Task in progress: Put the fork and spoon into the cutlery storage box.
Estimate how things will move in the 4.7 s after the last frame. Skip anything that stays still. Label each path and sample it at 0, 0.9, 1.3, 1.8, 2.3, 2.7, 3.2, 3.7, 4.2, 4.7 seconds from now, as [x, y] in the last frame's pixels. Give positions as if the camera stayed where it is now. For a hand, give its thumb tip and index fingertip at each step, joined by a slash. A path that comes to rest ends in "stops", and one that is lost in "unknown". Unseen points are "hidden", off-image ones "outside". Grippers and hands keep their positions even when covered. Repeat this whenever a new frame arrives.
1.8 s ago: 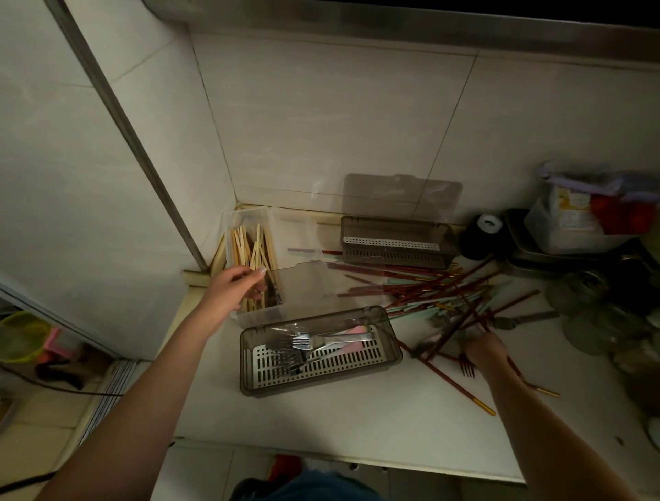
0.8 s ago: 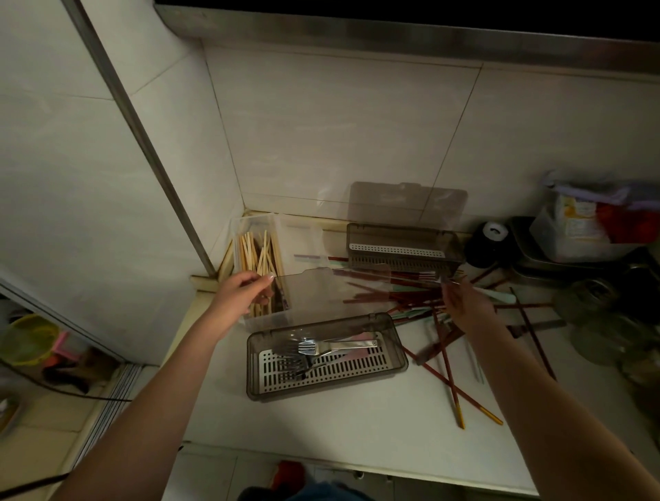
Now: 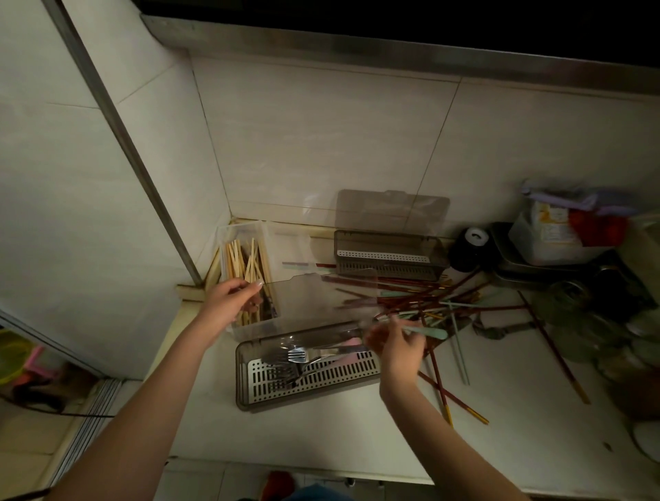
fork with mint green handle: [407, 330] [331, 353] stops
steel table knife: [425, 349] [425, 349] [425, 349] [425, 349] [425, 349] [424, 350] [418, 338] [420, 324] [393, 303] [313, 359]
red chopstick with gold tip: [436, 374] [436, 374] [436, 374] [454, 360] [475, 345] [472, 358] [470, 366] [478, 369] [467, 403] [467, 403]
right hand: [395, 319]/[387, 323] [415, 324]/[405, 329] [440, 353]/[442, 356] [454, 347]/[448, 321] [432, 352]/[421, 329] [437, 348]/[421, 322] [425, 338]/[415, 334] [433, 326]/[422, 328] [398, 304]/[388, 301] [318, 350]/[311, 352]

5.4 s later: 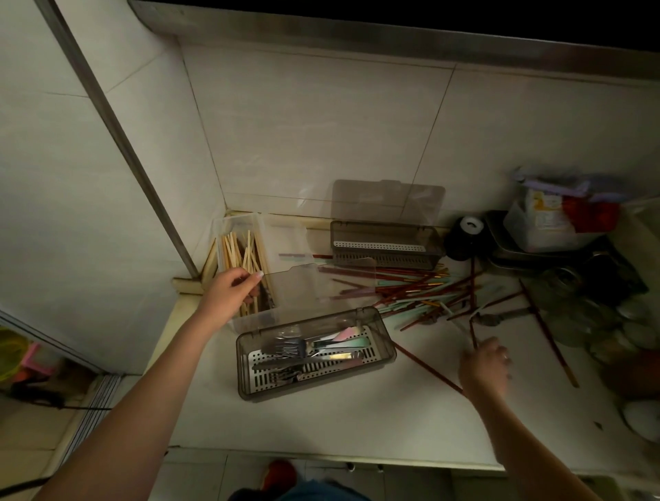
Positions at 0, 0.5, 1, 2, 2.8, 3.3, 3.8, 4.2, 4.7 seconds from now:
smoky gray lidded cutlery box with utensils: [316, 354] [315, 354] [316, 352] [316, 352] [322, 353] [354, 350] [358, 350] stops
steel fork: hidden hidden [438, 311] [414, 296] [332, 342] [365, 348] stops
fork with dark blue handle: [506, 315] [506, 315] [506, 315] [506, 315] [506, 315] [506, 315] [507, 320] [502, 319] [441, 299]
red chopstick with gold tip: [477, 356] [463, 365] stops
left hand: [262, 272]/[261, 283] [262, 272]/[262, 285] [261, 273]/[262, 287] [261, 273]/[259, 288] [272, 273]/[270, 286] [320, 267]/[315, 279] [324, 268]/[324, 282] [323, 267]/[324, 279] [327, 266]/[325, 276]
right hand: [469, 357]/[488, 347] [451, 362]/[440, 343] [452, 321]/[439, 296] [413, 301]/[404, 300] [368, 330]/[347, 334] [459, 329]/[441, 321] [525, 330]/[512, 304] [499, 335]/[504, 317] [443, 305]/[434, 302]

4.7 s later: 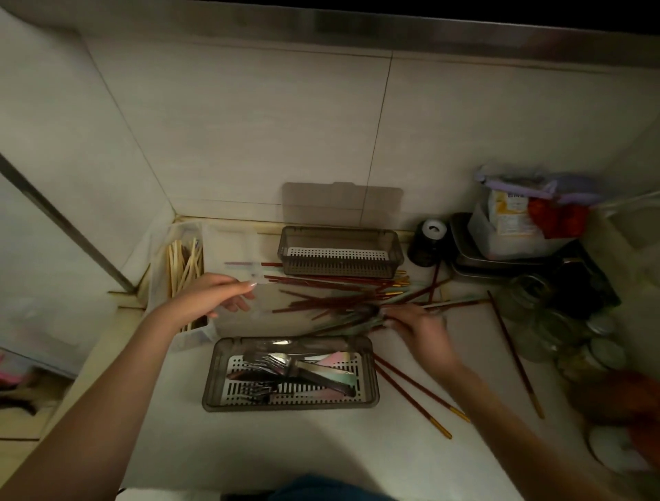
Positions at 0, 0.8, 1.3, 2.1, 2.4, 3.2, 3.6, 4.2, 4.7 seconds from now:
smoky gray lidded cutlery box with utensils: [291, 374] [284, 376] [282, 378] [289, 375] [290, 376] [287, 382] [283, 382] [278, 386] [274, 383]
fork with dark blue handle: [387, 315] [389, 351] [287, 385] [295, 387] stops
fork with cream handle: hidden [437, 334] [437, 334] [446, 330] [449, 337] [396, 331] [296, 369] stops
bunch of red and mint chopsticks: [361, 297] [361, 297] [361, 297] [361, 297] [361, 297] [361, 297] [361, 297] [363, 305] [380, 309]
left hand: [255, 281]/[257, 292] [253, 281]/[249, 299] [252, 284]/[249, 300] [253, 284]/[252, 299] [252, 283]/[251, 300] [249, 288]/[248, 307] [248, 291]/[247, 308] [230, 300]/[229, 318] [225, 296]/[224, 314]
right hand: [388, 322]/[381, 318] [393, 366]/[390, 371] [312, 349]/[300, 346] [445, 312]/[448, 314] [444, 312]/[452, 317] [383, 334]/[416, 309] [301, 372]/[293, 372] [399, 339]/[388, 309] [422, 334]/[403, 308]

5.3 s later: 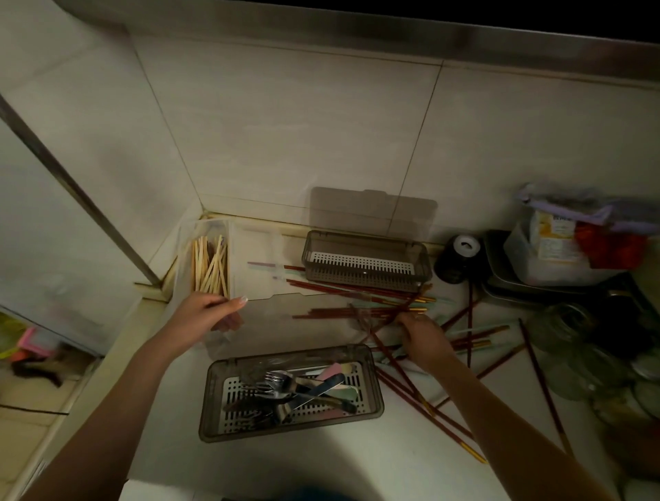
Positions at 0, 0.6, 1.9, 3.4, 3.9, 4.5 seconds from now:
smoky gray lidded cutlery box with utensils: [291, 394] [290, 390] [290, 396] [273, 398] stops
fork with black handle: hidden [410, 320] [387, 330] [269, 394] stops
left hand: [246, 301]/[245, 318] [247, 298]/[246, 314] [247, 301]/[244, 319] [226, 306]/[227, 321] stops
right hand: [404, 329]/[394, 320] [405, 331]/[403, 315] [407, 350]/[400, 338] [402, 350]/[409, 324] [431, 360]/[404, 324] [391, 327]/[383, 292]

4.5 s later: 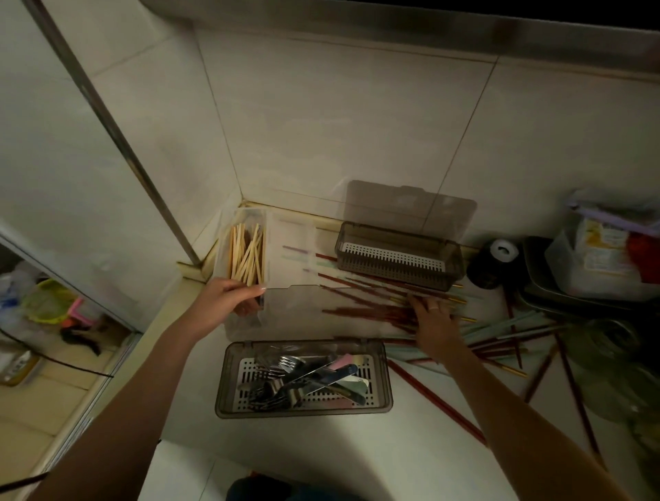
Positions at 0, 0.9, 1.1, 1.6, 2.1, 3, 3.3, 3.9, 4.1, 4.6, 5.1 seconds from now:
bunch of red and mint chopsticks: [428, 322] [424, 333] [423, 332] [426, 334] [432, 333] [431, 329] [419, 315] [420, 317] [421, 330] [432, 339] [435, 338]
left hand: [264, 287]/[263, 299] [263, 288]/[262, 301] [265, 289]/[263, 302] [264, 289]/[264, 303] [264, 289]/[264, 302] [254, 296]/[253, 313] [253, 296]/[250, 313] [253, 292]/[251, 311] [255, 292]/[253, 311] [257, 288]/[254, 301] [257, 292]/[257, 310]
right hand: [418, 326]/[412, 291] [394, 371]/[401, 344] [394, 362]/[399, 332] [410, 376]/[422, 346] [456, 367]/[464, 335] [388, 326]/[393, 303] [401, 288]/[404, 266] [393, 298]/[407, 279] [390, 329]/[406, 303] [466, 393]/[510, 390] [461, 373]/[492, 342]

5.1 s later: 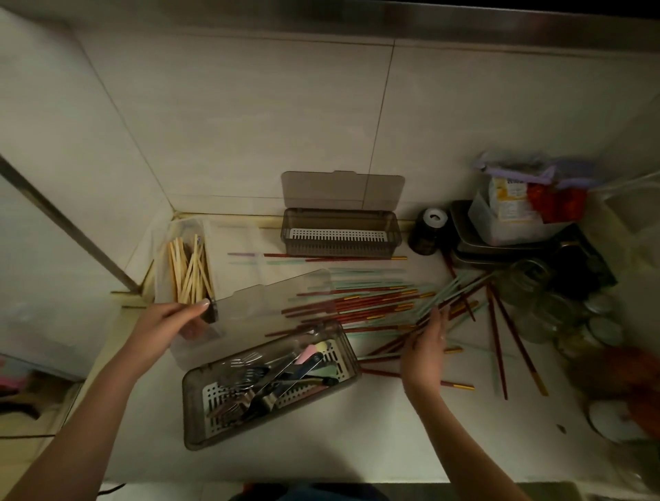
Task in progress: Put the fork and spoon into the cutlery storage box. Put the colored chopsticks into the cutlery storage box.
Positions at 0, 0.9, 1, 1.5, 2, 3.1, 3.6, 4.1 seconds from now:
smoky gray lidded cutlery box with utensils: [270, 384] [260, 383] [260, 380] [263, 376] [220, 312] [162, 266] [170, 266] [170, 265]
left hand: [208, 304]/[212, 322] [208, 311]/[210, 325] [200, 306]/[207, 316] [193, 326]/[193, 325] [126, 278]/[135, 275] [136, 268]/[149, 259] [149, 276]/[138, 260] [179, 265]/[176, 238]
right hand: [418, 335]/[438, 300] [331, 310]/[328, 318] [332, 305]/[328, 309] [333, 322]/[327, 324] [312, 266]/[307, 275] [207, 308]/[208, 288] [184, 318]/[202, 283] [242, 264]/[236, 270]

